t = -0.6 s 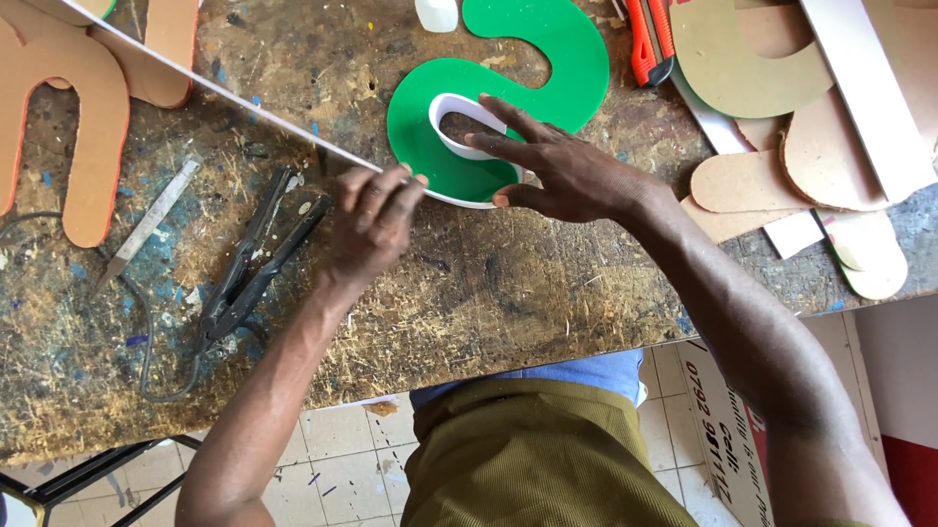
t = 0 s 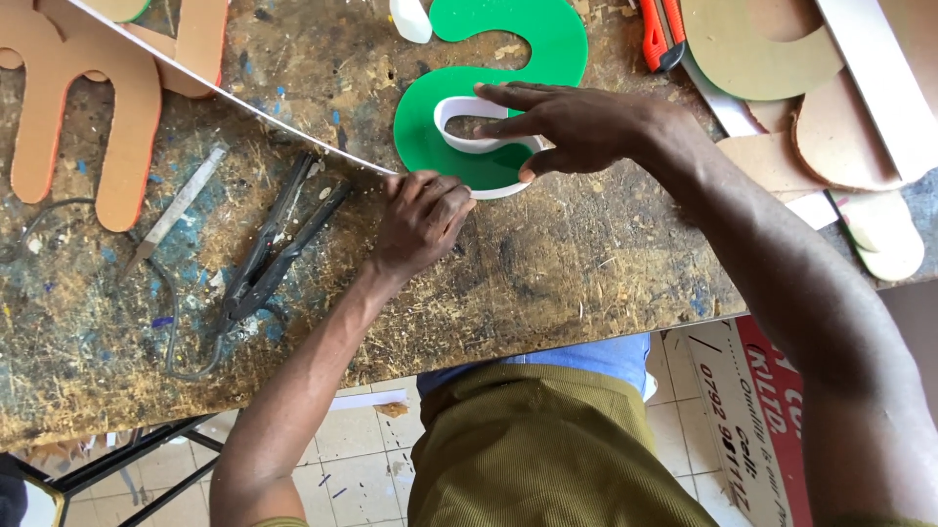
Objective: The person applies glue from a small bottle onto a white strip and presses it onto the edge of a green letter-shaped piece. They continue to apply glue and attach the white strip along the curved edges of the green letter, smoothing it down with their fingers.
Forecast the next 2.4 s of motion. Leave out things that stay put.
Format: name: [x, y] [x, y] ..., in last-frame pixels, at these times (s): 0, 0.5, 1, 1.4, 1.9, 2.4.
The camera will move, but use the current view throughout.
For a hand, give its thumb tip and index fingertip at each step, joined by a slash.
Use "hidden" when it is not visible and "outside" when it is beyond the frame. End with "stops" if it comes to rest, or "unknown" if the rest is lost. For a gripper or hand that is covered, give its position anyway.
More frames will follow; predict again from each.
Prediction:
right hand: [529, 176]/[466, 134] [525, 177]/[469, 133] [541, 178]/[480, 133] [531, 179]/[484, 136] [506, 190]/[481, 135] [502, 179]/[480, 141]

